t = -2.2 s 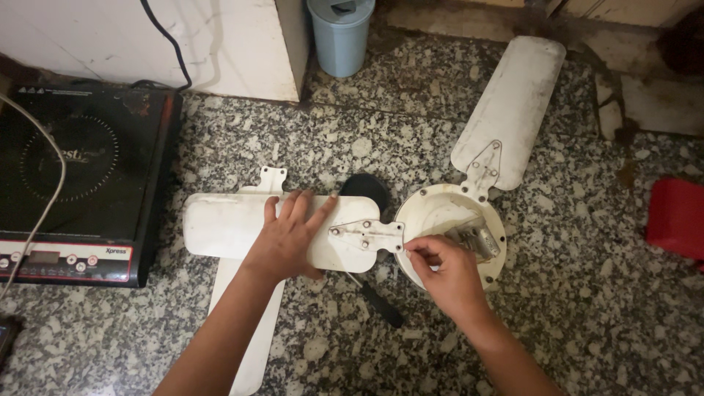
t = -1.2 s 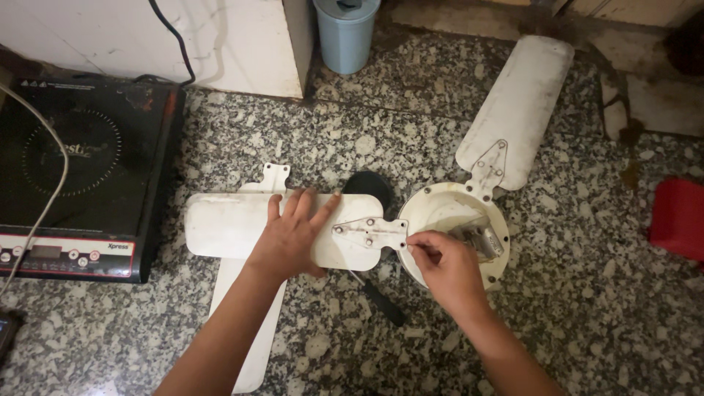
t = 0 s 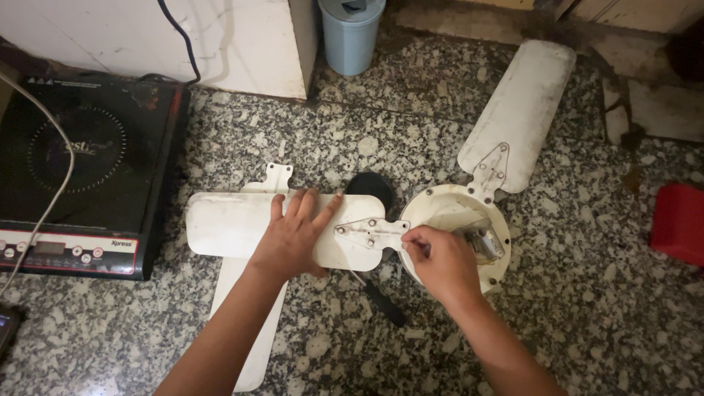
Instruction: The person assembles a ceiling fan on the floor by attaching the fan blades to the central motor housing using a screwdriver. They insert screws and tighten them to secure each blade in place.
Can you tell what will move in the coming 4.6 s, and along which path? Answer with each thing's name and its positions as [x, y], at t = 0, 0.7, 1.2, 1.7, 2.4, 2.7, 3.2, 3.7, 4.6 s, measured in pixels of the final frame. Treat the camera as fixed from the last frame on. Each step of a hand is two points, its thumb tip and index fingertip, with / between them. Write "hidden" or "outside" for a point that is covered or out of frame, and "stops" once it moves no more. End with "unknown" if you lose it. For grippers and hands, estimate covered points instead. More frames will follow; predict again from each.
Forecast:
black-handled screwdriver: [378, 299] [378, 299] [378, 299] [378, 299] [459, 298] [474, 257] [457, 249] [451, 250] [445, 247]
right hand: [407, 246]/[406, 241] [407, 244]/[405, 243] [408, 241]/[409, 236] [385, 291]/[388, 279] [466, 302]/[467, 298] [484, 275]/[474, 245] [486, 273]/[457, 247] [488, 271]/[453, 240] [486, 265]/[448, 236]

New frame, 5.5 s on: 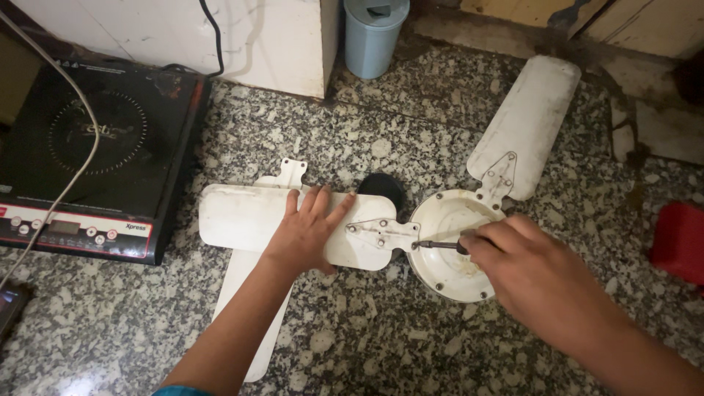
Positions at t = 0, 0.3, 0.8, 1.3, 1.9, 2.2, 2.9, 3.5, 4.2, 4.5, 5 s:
black-handled screwdriver: [462, 247] [461, 251] [451, 250] [446, 247] [448, 249] [440, 245] [440, 242] [436, 245] [436, 246] [437, 245] [441, 244]
right hand: [495, 269]/[465, 238] [498, 273]/[463, 243] [472, 268]/[450, 252] [452, 266]/[466, 241] [452, 272]/[467, 236] [427, 261]/[444, 238] [448, 258]/[474, 240] [430, 254]/[425, 225] [445, 257]/[473, 245] [461, 248]/[439, 228] [453, 257]/[476, 236]

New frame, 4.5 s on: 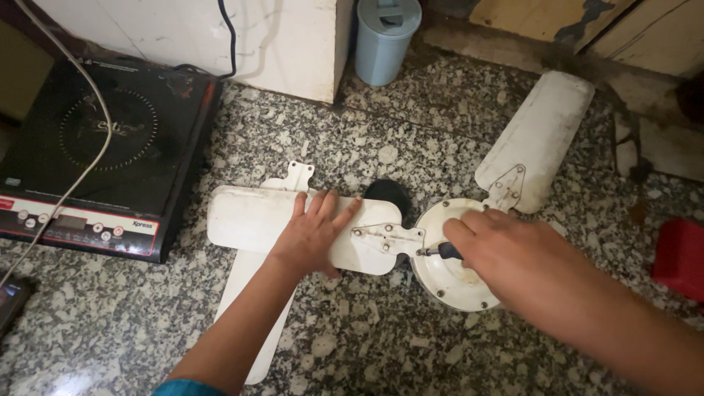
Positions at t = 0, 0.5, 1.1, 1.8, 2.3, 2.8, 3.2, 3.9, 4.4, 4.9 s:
black-handled screwdriver: [448, 251] [450, 250] [450, 256] [458, 241] [444, 255] [450, 255] [442, 256] [451, 246] [465, 253] [466, 259]
right hand: [471, 255]/[450, 234] [461, 264]/[484, 244] [432, 275]/[431, 244] [451, 269]/[420, 232] [462, 283]/[473, 259] [443, 281]/[440, 239] [480, 278]/[443, 254] [453, 262]/[466, 230] [470, 280]/[496, 261] [462, 288]/[507, 284]

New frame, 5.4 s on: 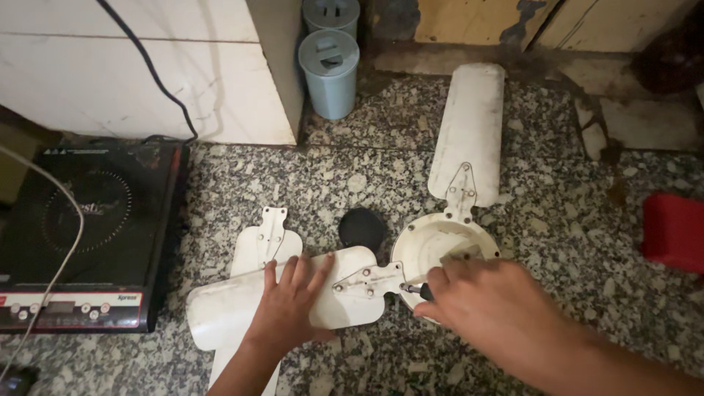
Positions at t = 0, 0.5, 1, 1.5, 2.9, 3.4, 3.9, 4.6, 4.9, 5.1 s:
black-handled screwdriver: [427, 291] [430, 293] [448, 300] [423, 369] [429, 352] stops
small metal screw: hidden hidden hidden hidden [431, 226] [435, 224] [459, 240] [443, 297] [453, 317] [457, 323]
left hand: [334, 342]/[329, 250] [351, 240]/[343, 236] [342, 236]/[340, 229] [365, 231]/[360, 225] [377, 237]/[385, 233] [386, 230]/[387, 226] [390, 223]/[387, 215] [434, 301]/[433, 302] [447, 322]/[446, 321] [453, 329]/[450, 326]
right hand: [434, 316]/[461, 289] [459, 325]/[446, 283] [458, 332]/[493, 323] [435, 385]/[435, 366] [434, 230]/[433, 219] [440, 232]/[436, 221] [466, 250]/[464, 239] [456, 306]/[453, 292] [469, 333]/[465, 318] [472, 337]/[466, 318]

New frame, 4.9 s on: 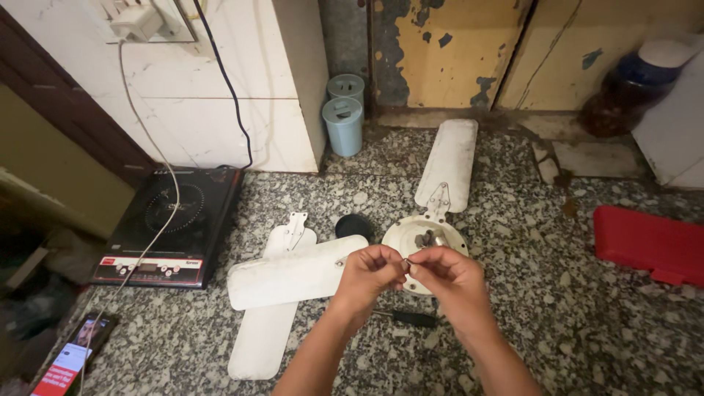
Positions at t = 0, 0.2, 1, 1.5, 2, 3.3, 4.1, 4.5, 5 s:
white fan blade with metal bracket: [299, 274] [299, 274] [299, 274] [300, 275] [304, 296] [300, 307] stops
small metal screw: [406, 261] [407, 263] [418, 261] [426, 255] [420, 240] [410, 236] stops
left hand: [402, 265]/[402, 265] [404, 266]/[403, 265] [411, 265]/[416, 264] [387, 276]/[367, 235] [346, 318]/[340, 246] stops
right hand: [415, 269]/[414, 260] [417, 272]/[414, 261] [425, 269]/[422, 256] [429, 265]/[428, 256] [422, 248]/[423, 241] [412, 238]/[414, 232] stops

